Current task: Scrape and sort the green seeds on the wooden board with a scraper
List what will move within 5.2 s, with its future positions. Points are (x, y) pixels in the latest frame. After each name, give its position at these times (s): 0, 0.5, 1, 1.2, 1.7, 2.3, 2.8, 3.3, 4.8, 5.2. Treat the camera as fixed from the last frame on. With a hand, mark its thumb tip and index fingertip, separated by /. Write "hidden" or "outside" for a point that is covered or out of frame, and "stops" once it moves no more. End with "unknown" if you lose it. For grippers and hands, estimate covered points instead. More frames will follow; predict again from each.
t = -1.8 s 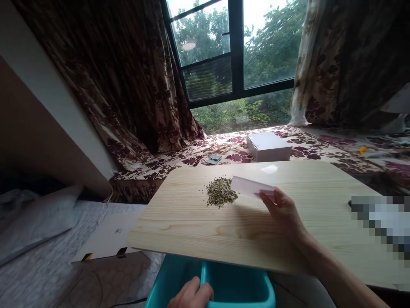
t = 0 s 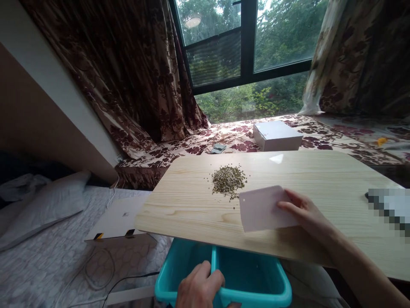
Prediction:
white plastic scraper: (265, 209) (257, 197) (265, 191) (266, 187) (266, 191) (264, 193) (261, 195) (268, 194) (250, 191) (248, 196)
teal two-compartment plastic bin: hidden (220, 275) (220, 275) (220, 274) (220, 274) (220, 274) (219, 275) (220, 275) hidden (209, 274)
right hand: (275, 199)/(275, 198) (267, 197)/(269, 200) (274, 192)/(274, 188) (277, 189)/(277, 185) (277, 191)/(276, 189) (275, 192)/(276, 193) (272, 193)/(272, 192) (279, 191)/(278, 192) (260, 191)/(261, 193) (257, 196)/(258, 197)

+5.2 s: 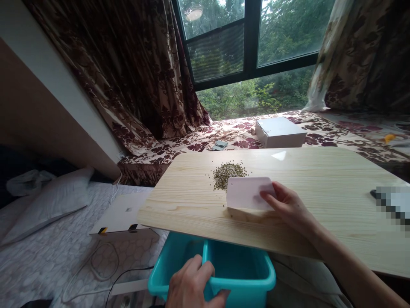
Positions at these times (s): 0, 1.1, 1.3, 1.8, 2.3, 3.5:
white plastic scraper: (250, 193) (262, 184) (259, 181) (258, 184) (249, 189) (255, 186)
teal two-compartment plastic bin: (211, 269) (224, 272) (224, 272) (223, 271) stops
left hand: (211, 284)/(210, 281) (229, 298)/(218, 286) (232, 304)/(219, 286) unknown
right hand: (260, 193)/(260, 194) (271, 187)/(272, 187) (271, 181)/(271, 182) (268, 185)/(269, 186) (256, 189)/(258, 190) (264, 185)/(264, 185)

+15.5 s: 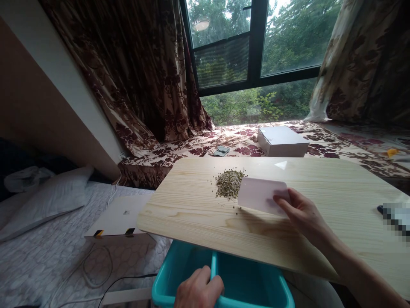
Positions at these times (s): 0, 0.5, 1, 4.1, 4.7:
white plastic scraper: (263, 195) (257, 197) (260, 225) (269, 194) (269, 195)
teal two-compartment plastic bin: hidden hidden (219, 280) (226, 286) (226, 286)
right hand: (274, 197)/(274, 197) (267, 197)/(268, 198) (271, 220)/(267, 220) (277, 193)/(277, 191) (276, 193)/(276, 191)

